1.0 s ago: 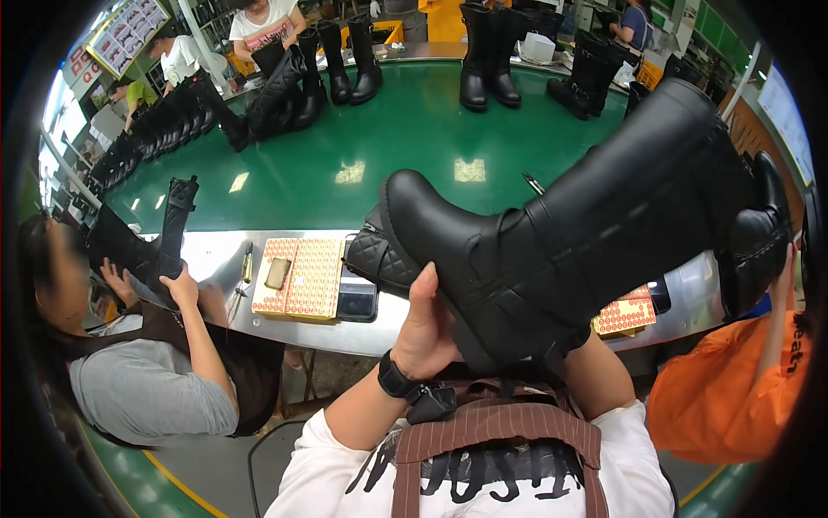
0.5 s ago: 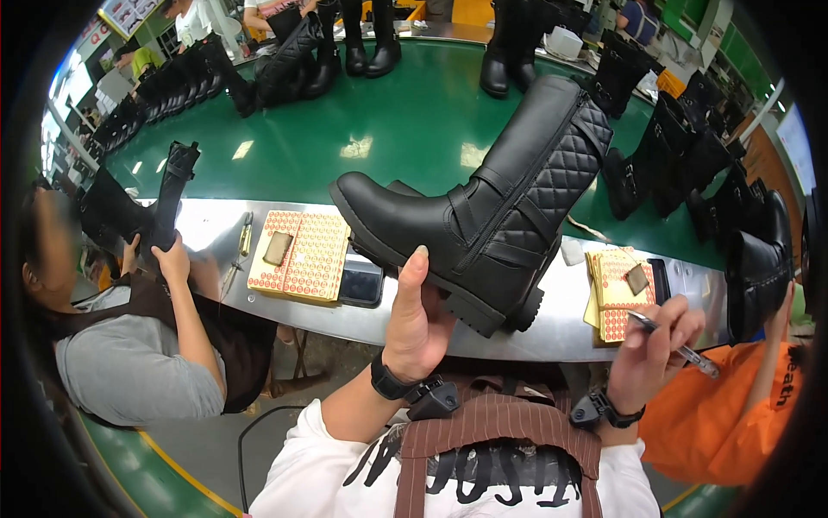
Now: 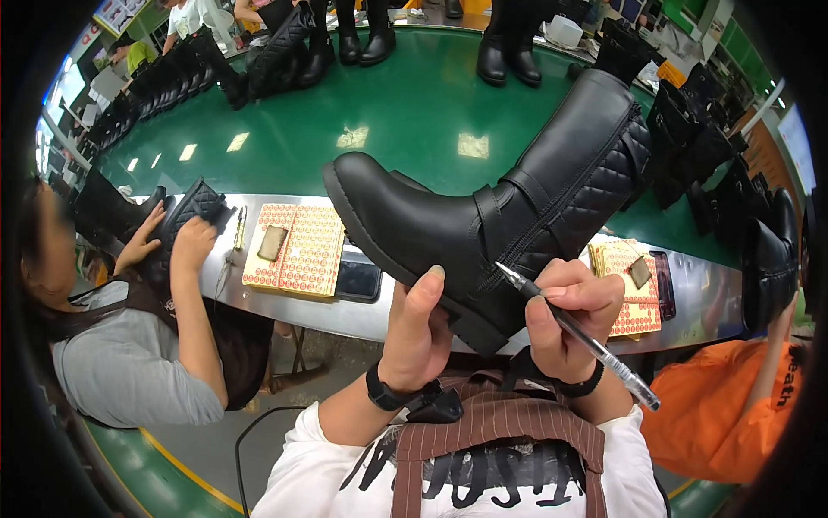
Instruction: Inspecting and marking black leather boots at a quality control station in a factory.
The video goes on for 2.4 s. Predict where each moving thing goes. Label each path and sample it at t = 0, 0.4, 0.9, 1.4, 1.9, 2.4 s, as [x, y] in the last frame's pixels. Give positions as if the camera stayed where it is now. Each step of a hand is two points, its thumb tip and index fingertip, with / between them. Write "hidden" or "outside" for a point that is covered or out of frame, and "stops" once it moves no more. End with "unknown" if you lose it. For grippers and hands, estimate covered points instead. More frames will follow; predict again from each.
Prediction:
left hand: [426, 268]/[448, 237] [439, 280]/[451, 236] unknown
right hand: [514, 306]/[555, 283] [512, 312]/[550, 302] stops

